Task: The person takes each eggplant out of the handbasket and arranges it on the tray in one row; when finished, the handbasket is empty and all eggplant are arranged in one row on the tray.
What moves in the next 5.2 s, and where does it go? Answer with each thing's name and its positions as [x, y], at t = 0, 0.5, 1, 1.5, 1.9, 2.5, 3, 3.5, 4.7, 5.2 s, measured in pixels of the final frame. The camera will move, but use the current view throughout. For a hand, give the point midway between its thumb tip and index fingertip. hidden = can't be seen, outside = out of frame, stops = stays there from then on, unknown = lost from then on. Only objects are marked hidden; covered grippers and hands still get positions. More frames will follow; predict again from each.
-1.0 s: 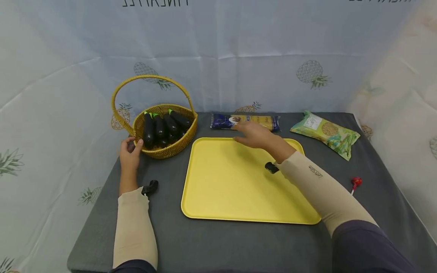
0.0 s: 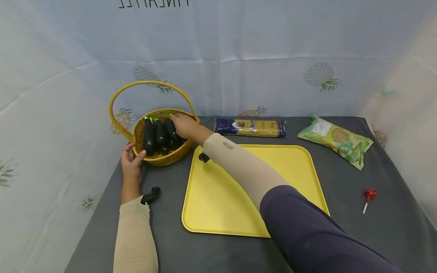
dark purple eggplant: [174, 122] [170, 120] [179, 125] [195, 137] [206, 155] [201, 165] [198, 169] [198, 167] [203, 173] [203, 173]
right hand: [170, 122] [171, 119] [181, 124] [192, 133] [203, 149] [201, 158] [199, 158] [201, 153] [167, 124] [171, 122]

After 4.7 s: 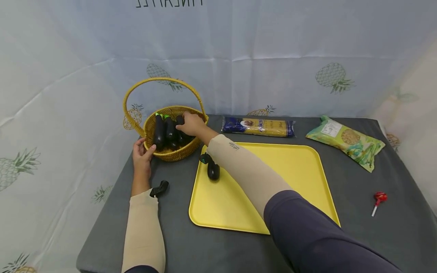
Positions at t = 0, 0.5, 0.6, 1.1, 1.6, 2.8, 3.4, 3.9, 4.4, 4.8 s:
dark purple eggplant: [182, 124] [182, 123] [183, 122] [194, 129] [223, 139] [223, 164] [220, 165] stops
right hand: [178, 120] [182, 119] [182, 119] [194, 128] [222, 138] [223, 163] [221, 161] [213, 141] [178, 122] [170, 120]

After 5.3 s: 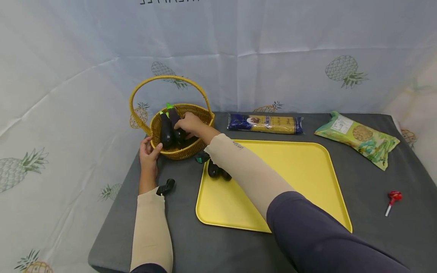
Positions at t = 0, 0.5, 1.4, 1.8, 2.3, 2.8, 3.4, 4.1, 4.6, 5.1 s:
dark purple eggplant: [176, 121] [184, 122] [228, 139] [240, 150] [243, 160] [239, 163] [237, 165] [232, 158] stops
right hand: [177, 121] [184, 121] [228, 137] [239, 147] [242, 157] [238, 159] [237, 156] [208, 132] [169, 127] [166, 128]

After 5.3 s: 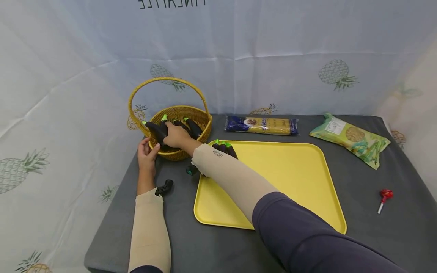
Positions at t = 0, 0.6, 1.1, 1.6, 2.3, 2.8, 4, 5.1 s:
dark purple eggplant: [158, 133] [176, 123] [191, 121] [223, 123] [250, 140] [250, 156] [247, 163] [248, 170]
right hand: [163, 130] [173, 126] [188, 120] [223, 122] [250, 137] [250, 153] [247, 156] [190, 122]

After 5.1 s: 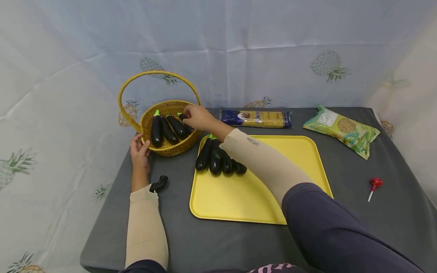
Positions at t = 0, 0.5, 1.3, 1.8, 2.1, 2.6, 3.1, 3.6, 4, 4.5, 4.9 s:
dark purple eggplant: [186, 123] [184, 120] [179, 114] [192, 120] [211, 124] [233, 133] [246, 141] [256, 148] [255, 155] stops
right hand: [182, 118] [179, 115] [177, 112] [190, 116] [208, 122] [233, 130] [246, 137] [257, 145] [256, 151] stops

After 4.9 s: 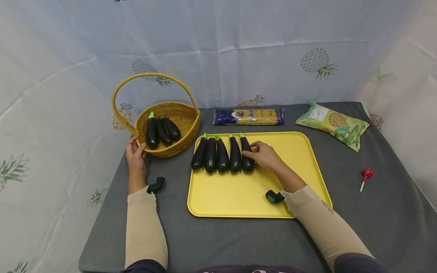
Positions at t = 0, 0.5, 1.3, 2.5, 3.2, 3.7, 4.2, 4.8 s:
dark purple eggplant: [171, 128] [171, 128] [171, 128] [172, 124] [200, 124] [229, 130] [255, 142] [262, 153]
right hand: [247, 149] [244, 138] [178, 118] [169, 122] [198, 120] [229, 127] [257, 140] [263, 150]

